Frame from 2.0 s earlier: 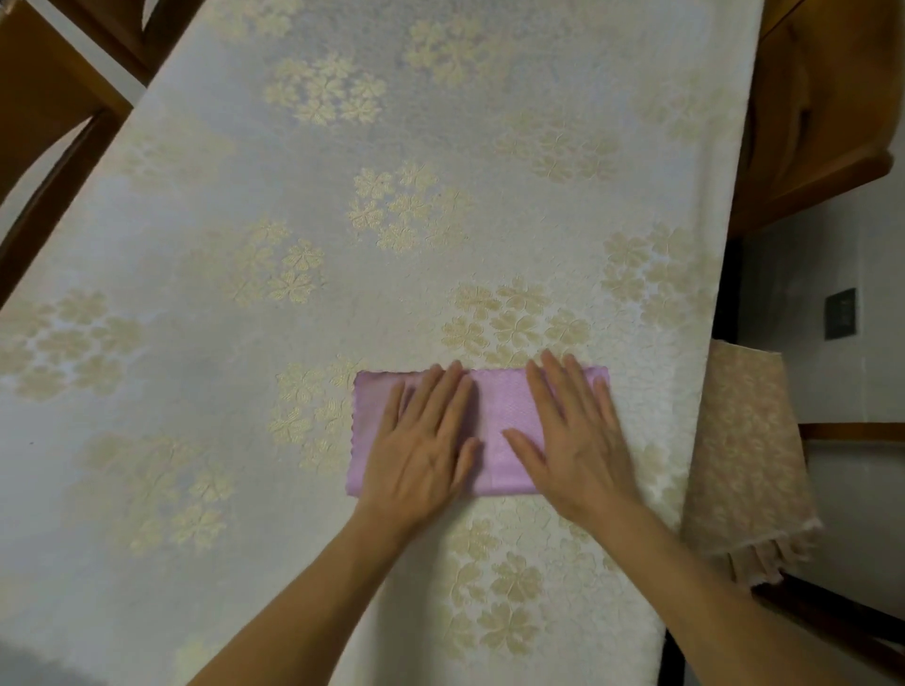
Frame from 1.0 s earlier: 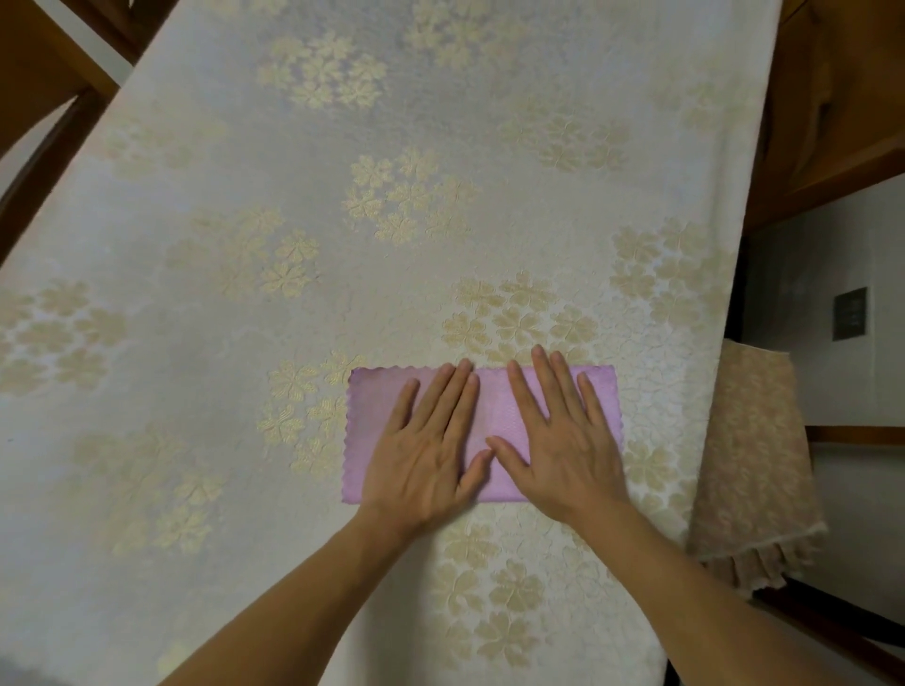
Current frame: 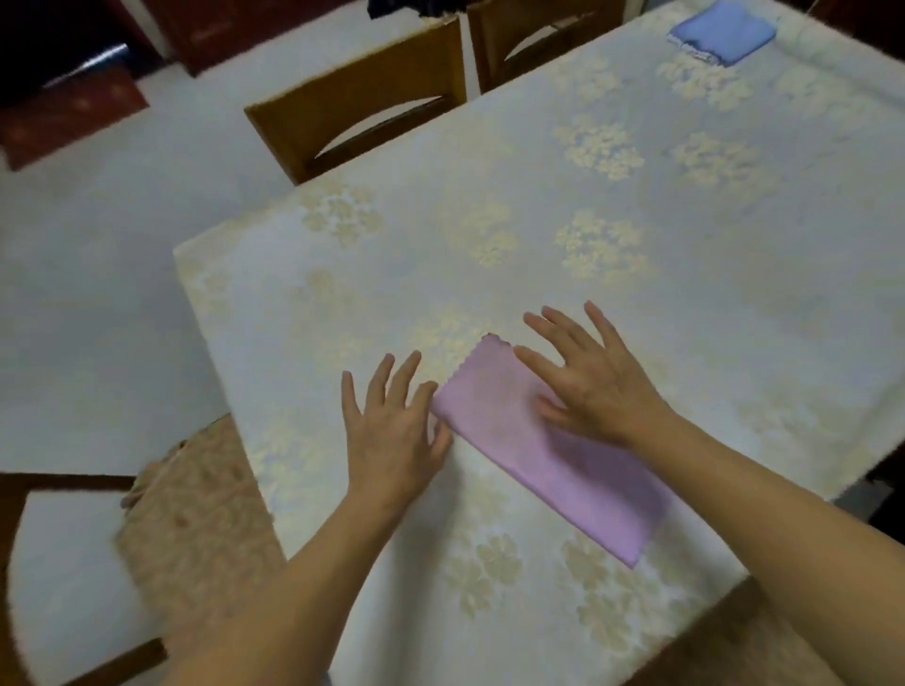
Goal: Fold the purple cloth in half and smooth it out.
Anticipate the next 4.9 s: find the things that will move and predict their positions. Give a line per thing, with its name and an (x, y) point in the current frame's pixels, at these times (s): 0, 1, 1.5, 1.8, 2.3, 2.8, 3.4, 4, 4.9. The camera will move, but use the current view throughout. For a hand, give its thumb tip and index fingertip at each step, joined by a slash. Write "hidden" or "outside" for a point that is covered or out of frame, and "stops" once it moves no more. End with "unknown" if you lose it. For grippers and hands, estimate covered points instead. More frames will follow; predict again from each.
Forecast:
purple cloth: (554, 446) (557, 442) (532, 434) (523, 423) (477, 398) (521, 410) (518, 422) (527, 422) (514, 435)
left hand: (439, 424)/(427, 397) (436, 392)/(423, 389) (410, 401)/(399, 396) (405, 393)/(398, 398) (361, 358)/(359, 363) (472, 412)/(471, 425) (529, 489)/(528, 489) (529, 452)/(494, 409) (520, 436)/(460, 399)
right hand: (546, 400)/(529, 352) (464, 354)/(457, 352) (451, 352)/(458, 348) (448, 338)/(451, 337) (437, 306)/(442, 304) (546, 359)/(546, 360) (590, 418)/(591, 421) (553, 418)/(536, 386) (508, 422)/(493, 363)

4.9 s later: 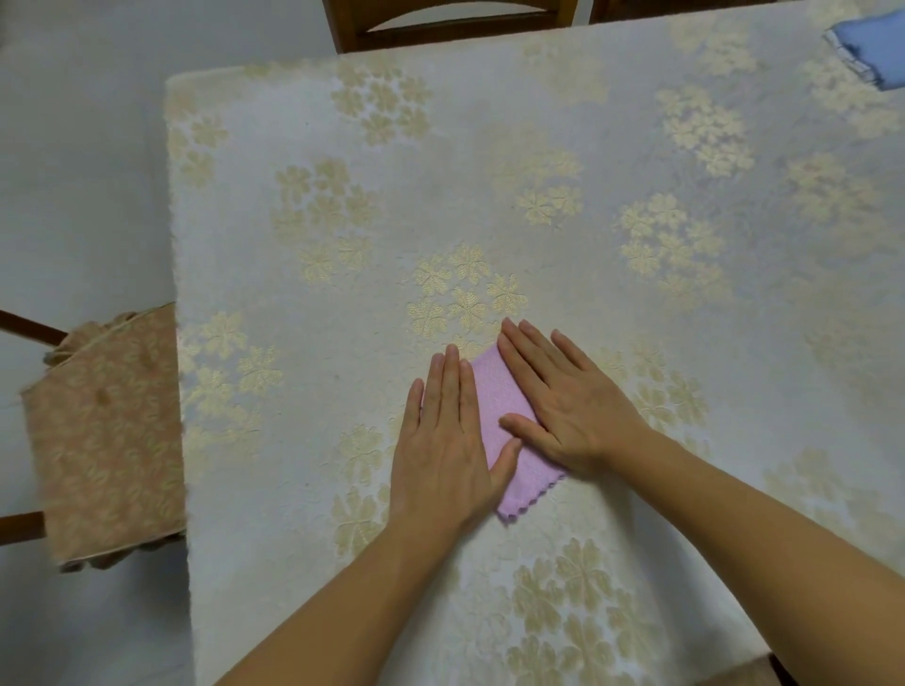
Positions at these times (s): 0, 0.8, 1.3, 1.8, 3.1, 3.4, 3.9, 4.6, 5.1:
purple cloth: (503, 429) (512, 422) (513, 418) (405, 451) (248, 646) outside outside hidden hidden
left hand: (512, 432)/(455, 365) (450, 423)/(433, 435) (465, 422)/(465, 419) (305, 404)/(339, 398) (93, 547)/(110, 624) outside unknown
right hand: (502, 411)/(507, 336) (542, 375)/(566, 385) (550, 379)/(555, 385) (493, 383)/(500, 425) (386, 559)/(377, 619) outside outside unknown

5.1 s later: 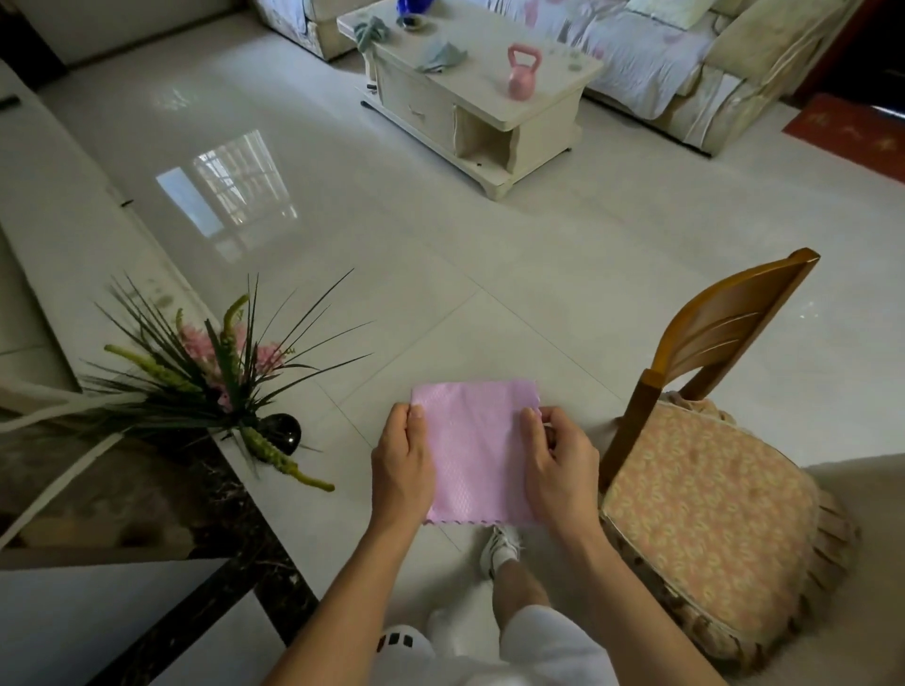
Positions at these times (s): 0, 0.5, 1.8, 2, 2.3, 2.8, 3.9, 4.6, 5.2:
purple cloth: (477, 450) (532, 292) (553, 130) (573, 125) (631, 116) (772, 107) outside outside outside
left hand: (413, 409)/(422, 439) (477, 262)/(484, 287) (531, 104)/(525, 111) (554, 99)/(547, 107) (616, 86)/(607, 99) (761, 75)/(748, 85) outside outside outside
right hand: (530, 412)/(522, 434) (574, 263)/(564, 279) (594, 126)/(581, 138) (613, 122)/(601, 132) (672, 115)/(658, 126) (817, 114)/(802, 121) outside outside outside

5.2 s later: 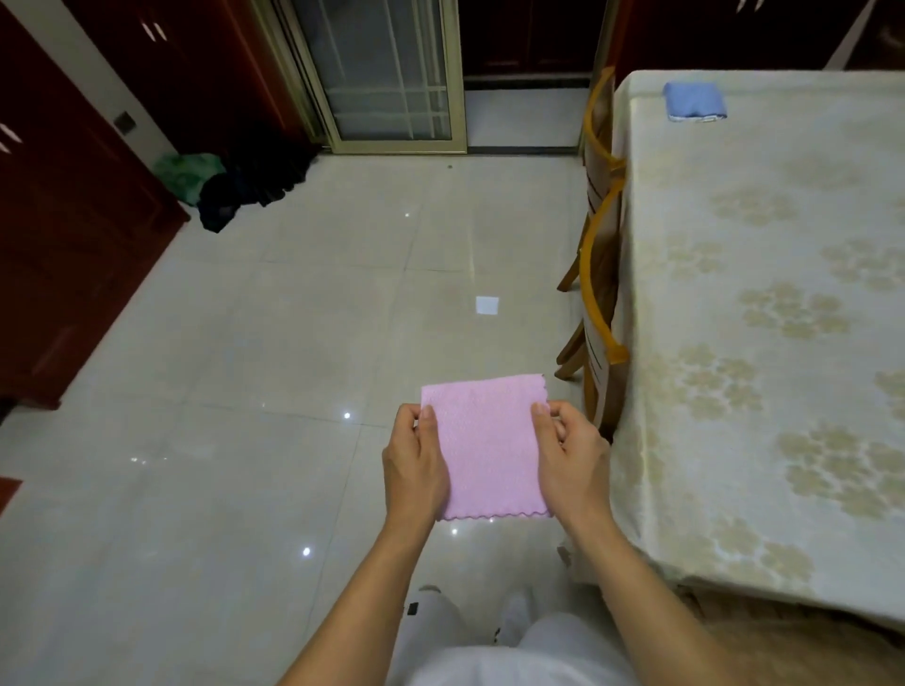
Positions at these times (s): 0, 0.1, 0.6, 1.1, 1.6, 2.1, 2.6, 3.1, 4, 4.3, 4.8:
purple cloth: (488, 447) (488, 426) (462, 293) (434, 215) (458, 162) (497, 99) (502, 76) (505, 31) (617, 17) (663, 23) (689, 50)
left hand: (424, 409)/(433, 439) (430, 389)/(437, 417) (417, 260)/(420, 281) (400, 185)/(399, 200) (428, 136)/(429, 148) (469, 76)/(473, 89) (478, 56)/(481, 64) (488, 13)/(489, 23) outside/(615, 3) outside/(664, 6) (708, 30)/(694, 39)
right hand: (539, 407)/(536, 433) (541, 388)/(536, 413) (502, 265)/(497, 281) (468, 191)/(465, 209) (490, 143)/(485, 156) (526, 76)/(522, 88) (528, 59)/(525, 69) (531, 18)/(525, 20) (647, 10)/(631, 22) (692, 22)/(674, 30) (714, 52)/(698, 54)

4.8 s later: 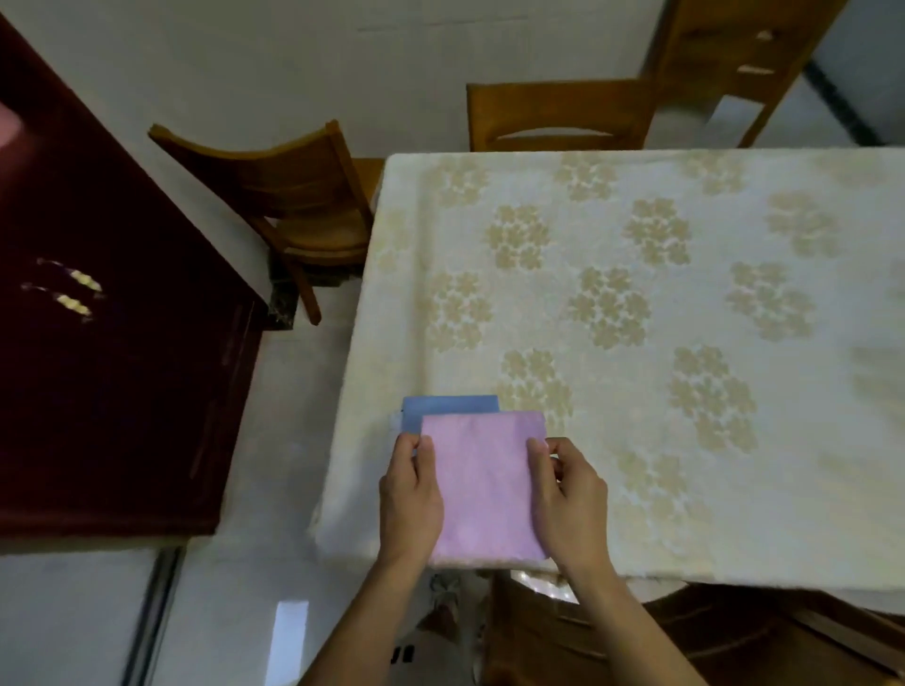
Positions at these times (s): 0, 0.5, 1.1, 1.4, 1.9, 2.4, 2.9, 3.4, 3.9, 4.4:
purple cloth: (485, 484) (463, 454) (451, 436) stops
left hand: (423, 439)/(432, 466) (419, 431)/(422, 439) (411, 413)/(407, 419) (410, 409)/(402, 416) (407, 418)/(391, 406) (398, 479)/(393, 463) (402, 483)/(397, 482) (398, 485)/(394, 478) (400, 473)/(398, 473) (408, 478)/(405, 478)
right hand: (536, 445)/(531, 475) (508, 427)/(503, 439) (489, 413)/(493, 428) (486, 417)/(492, 433) (494, 424)/(509, 415) (506, 479)/(516, 462) (481, 481)/(488, 477) (485, 476)/(493, 478) (493, 468)/(493, 468) (499, 470)/(507, 472)

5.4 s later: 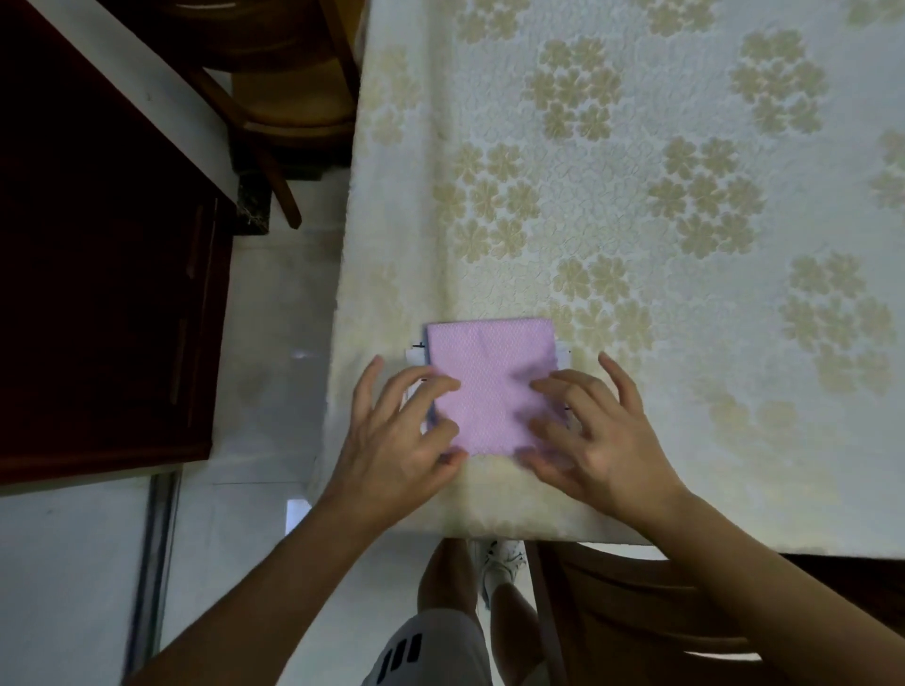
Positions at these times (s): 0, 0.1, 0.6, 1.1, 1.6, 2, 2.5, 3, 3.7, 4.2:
left hand: (455, 442)/(438, 439) (451, 451)/(436, 448) (450, 437)/(437, 447) (442, 427)/(432, 434) (438, 429)/(430, 431) (436, 426)/(427, 426) (440, 418)/(428, 424) (449, 443)/(434, 443) (452, 420)/(450, 381) (483, 391)/(455, 332)
right hand: (526, 439)/(539, 417) (521, 448)/(535, 432) (541, 434)/(553, 434) (538, 422)/(546, 422) (536, 428)/(543, 424) (544, 422)/(550, 418) (544, 420)/(555, 422) (541, 445)/(552, 431) (532, 415)/(527, 380) (500, 392)/(528, 329)

